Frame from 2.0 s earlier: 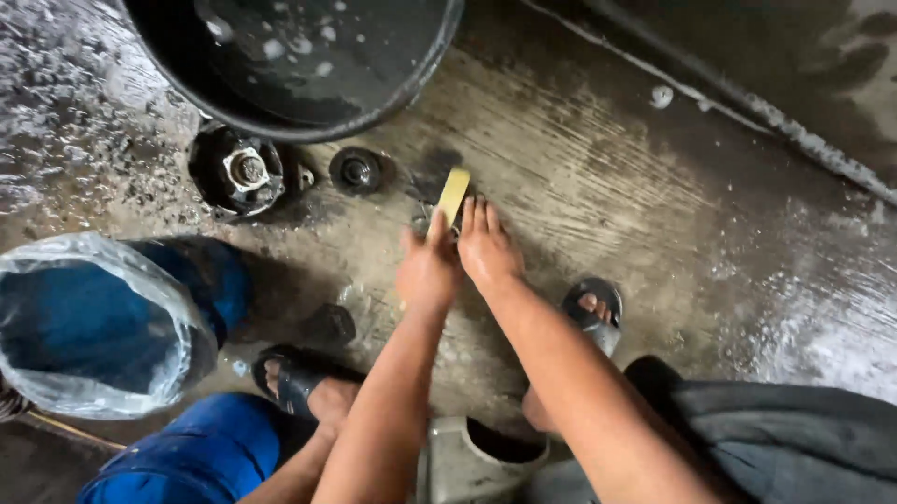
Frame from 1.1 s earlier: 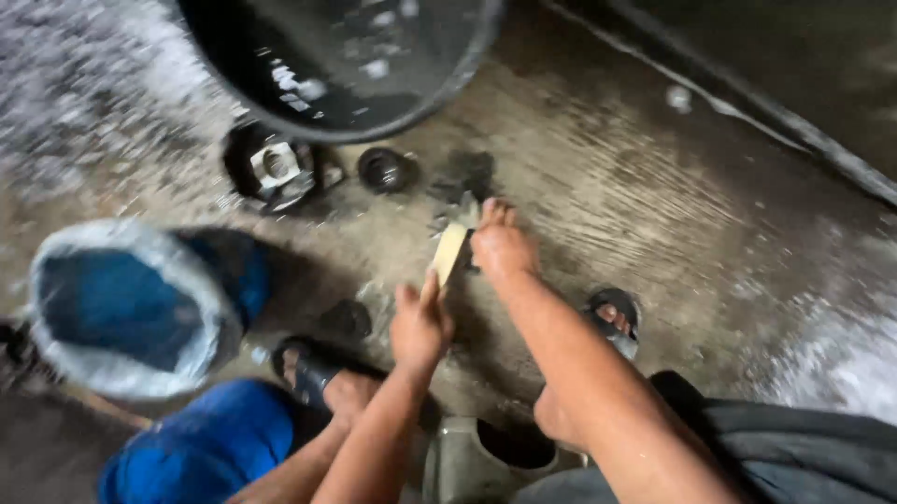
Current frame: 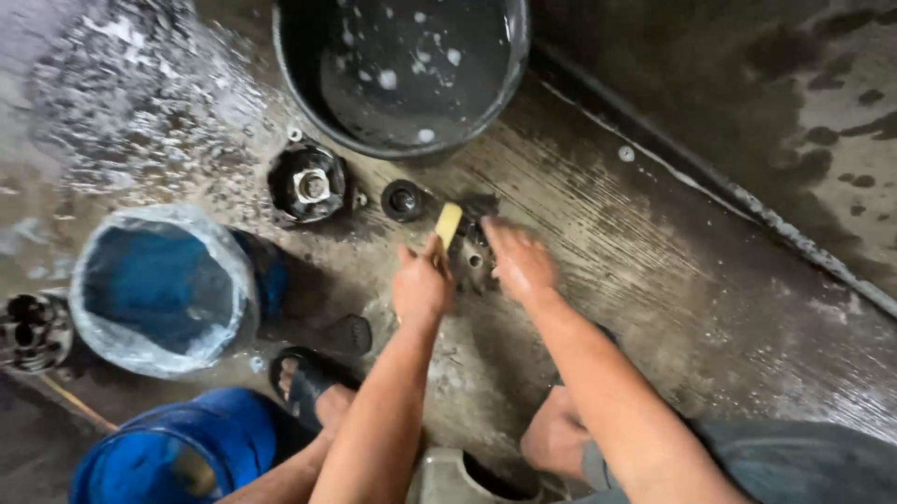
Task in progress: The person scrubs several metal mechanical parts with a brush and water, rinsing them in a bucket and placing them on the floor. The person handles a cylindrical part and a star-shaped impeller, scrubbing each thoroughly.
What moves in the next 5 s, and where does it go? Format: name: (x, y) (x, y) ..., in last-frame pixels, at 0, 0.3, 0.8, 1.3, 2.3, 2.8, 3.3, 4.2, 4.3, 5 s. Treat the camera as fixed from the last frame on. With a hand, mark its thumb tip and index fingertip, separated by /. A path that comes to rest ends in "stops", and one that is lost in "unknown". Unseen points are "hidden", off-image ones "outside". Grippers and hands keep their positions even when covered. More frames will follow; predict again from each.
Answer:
wooden-handled scrub brush: (436, 245) (437, 296) (459, 277) (459, 310) (462, 255) (450, 244) (452, 287) (465, 276) (469, 253) (467, 311)
star-shaped metal impeller: (474, 259) (477, 278) (482, 268) (477, 266) (480, 277) (474, 270) (476, 273) (477, 272) stops
left hand: (444, 255)/(436, 234) (443, 313)/(433, 293) (467, 299)/(461, 272) (461, 325)/(457, 295) (466, 276)/(460, 254) (458, 271)/(452, 248) (456, 314)/(450, 286) (480, 298)/(469, 263) (485, 270)/(477, 238) (469, 324)/(465, 295)
right hand: (498, 268)/(490, 215) (477, 299)/(494, 249) (485, 288)/(497, 244) (480, 294)/(493, 242) (481, 287)/(495, 247) (480, 293)/(492, 246) (480, 299)/(491, 243) (492, 294)/(498, 258) (495, 289)/(499, 258) (485, 301)/(498, 254)

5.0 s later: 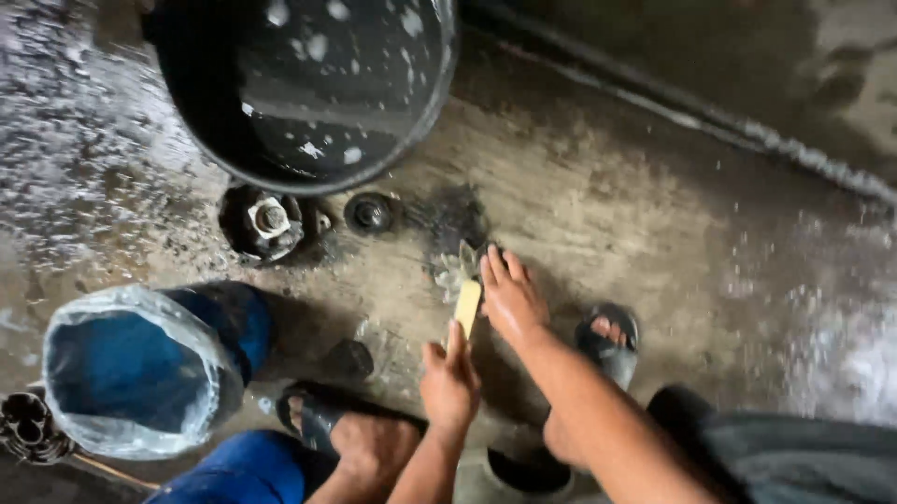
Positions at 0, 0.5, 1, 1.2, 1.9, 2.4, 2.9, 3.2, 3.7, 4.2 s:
wooden-handled scrub brush: (460, 329) (446, 305) (437, 283) (448, 259) (433, 262) (428, 321) (432, 349) (444, 272) (450, 250) (452, 245)
star-shaped metal impeller: (468, 273) (469, 271) (473, 275) (471, 277) (468, 275) (476, 293) (477, 279) (477, 275) (482, 275) (479, 263)
left hand: (464, 343)/(455, 312) (457, 319)/(449, 293) (449, 304)/(441, 271) (456, 295)/(451, 257) (445, 287)/(433, 257) (435, 341)/(427, 317) (441, 365)/(430, 338) (455, 275)/(446, 251) (463, 267)/(450, 233) (462, 278)/(452, 251)
right hand: (480, 307)/(484, 254) (477, 310)/(485, 255) (475, 307)/(484, 254) (480, 307)/(485, 257) (478, 306)/(481, 255) (499, 300)/(501, 246) (490, 314)/(491, 258) (488, 298)/(490, 251) (496, 291)/(491, 254) (497, 300)/(499, 256)

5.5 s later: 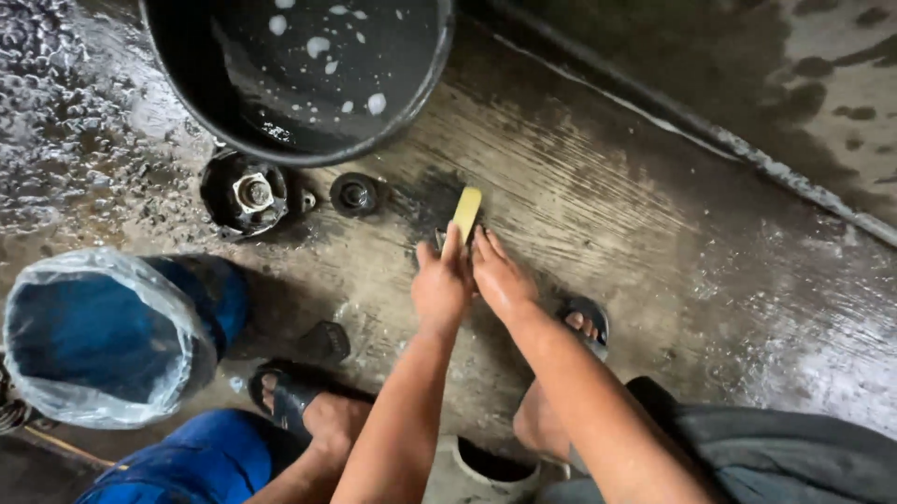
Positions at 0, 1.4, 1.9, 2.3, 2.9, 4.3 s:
wooden-handled scrub brush: (455, 238) (412, 339) (436, 243) (428, 266) (449, 244) (450, 246)
left hand: (464, 265)/(454, 236) (418, 357)/(404, 336) (446, 259)/(433, 233) (440, 278)/(425, 247) (459, 253)/(451, 222) (454, 266)/(443, 234)
right hand: (473, 282)/(478, 242) (461, 290)/(503, 237) (466, 278)/(470, 234) (465, 286)/(469, 232) (478, 281)/(475, 232) (470, 275)/(480, 239)

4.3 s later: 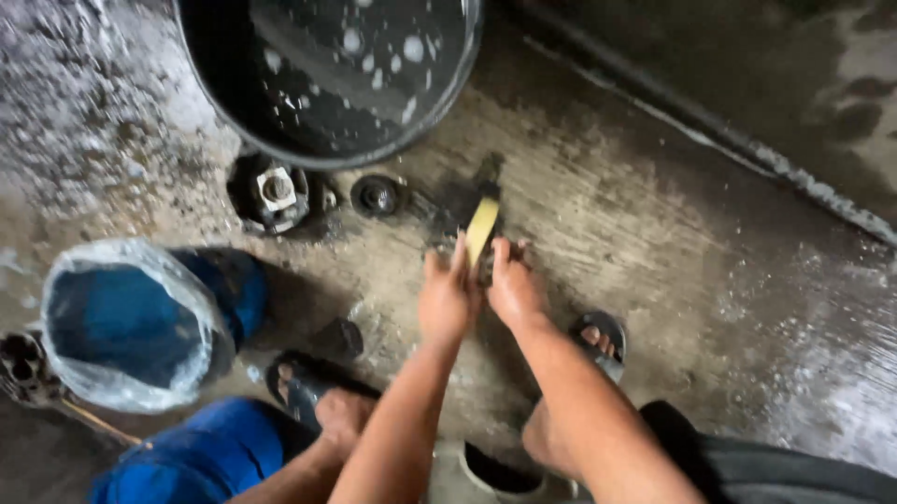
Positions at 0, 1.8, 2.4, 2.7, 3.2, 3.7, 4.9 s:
wooden-handled scrub brush: (467, 252) (363, 333) stops
star-shaped metal impeller: (485, 266) (455, 261) (428, 389) outside outside (439, 357) (424, 365)
yellow sponge: (191, 487) (191, 487) (98, 496) (28, 502) outside (469, 326) (414, 302)
left hand: (469, 273)/(460, 239) (103, 450)/(85, 442) unknown
right hand: (485, 281)/(497, 245) (465, 236)/(463, 242) (508, 403)/(433, 358) outside/(390, 472) outside (479, 346)/(441, 353) (451, 349)/(414, 339)

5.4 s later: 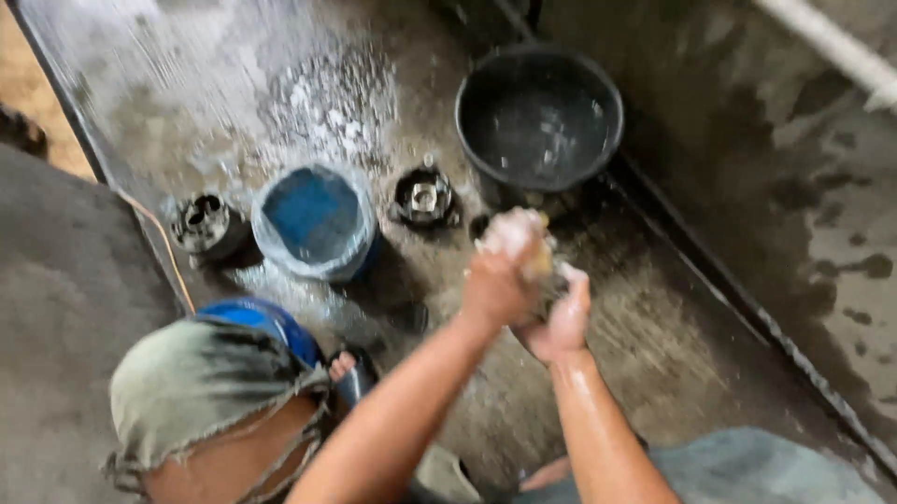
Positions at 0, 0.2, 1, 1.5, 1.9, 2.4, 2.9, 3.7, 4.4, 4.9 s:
wooden-handled scrub brush: (513, 235) (513, 235) (513, 235) (513, 235) (513, 235) (513, 235) (513, 235) (513, 235) (540, 259) (543, 273)
star-shaped metal impeller: (533, 269) (535, 266) (519, 275) (498, 272) (497, 275) (516, 274) (521, 289) (536, 295) (551, 292) (551, 297)
yellow sponge: (526, 246) (546, 321) (555, 308) (542, 318) (477, 287) (473, 252) (490, 259) hidden hidden hidden
left hand: (542, 275)/(543, 235) (548, 335)/(551, 303) (562, 326)/(565, 295) (538, 314)/(542, 304) (481, 248)/(495, 252) (491, 241)/(487, 249) (505, 256)/(488, 247) (467, 276)/(463, 245) (528, 293)/(533, 279) (519, 322)/(531, 291)
right hand: (559, 248)/(539, 257) (574, 240)/(552, 243) (566, 262)/(533, 258) (547, 265)/(523, 266) (486, 293)/(489, 260) (522, 264)/(518, 262) (514, 283)/(524, 277) (551, 313)/(563, 294) (548, 308)/(555, 291) (544, 300)/(548, 300)

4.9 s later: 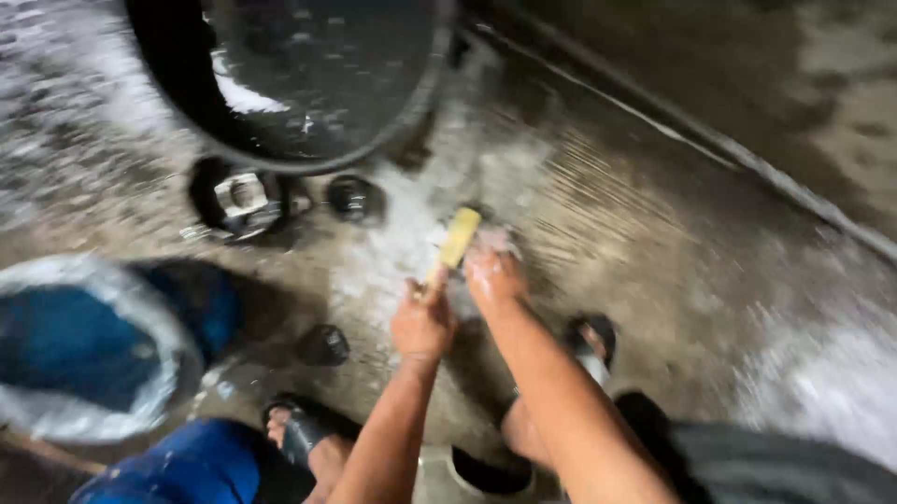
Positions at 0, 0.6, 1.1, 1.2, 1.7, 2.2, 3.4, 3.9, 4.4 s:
wooden-handled scrub brush: (443, 263) (444, 254) (439, 260) (454, 220) (451, 225) (436, 276) (436, 277) (440, 242) (439, 251)
star-shaped metal impeller: (474, 249) (473, 243) (466, 244) (471, 239) (471, 241) (471, 245) (464, 241) (471, 221) (472, 230)
left hand: (447, 315)/(443, 271) (441, 289)/(446, 256) (436, 296)/(441, 266) (449, 263)/(448, 236) (462, 280)/(450, 232) (436, 311)/(438, 274) (448, 319)/(436, 278) (451, 296)/(440, 248) (451, 265)/(435, 222)
right hand: (467, 259)/(473, 251) (475, 259)/(473, 253) (476, 260)/(474, 252) (475, 258)/(475, 241) (470, 247)/(477, 229) (470, 249)/(476, 240) (463, 256)/(468, 239) (470, 246)/(474, 255) (478, 230)/(479, 233)

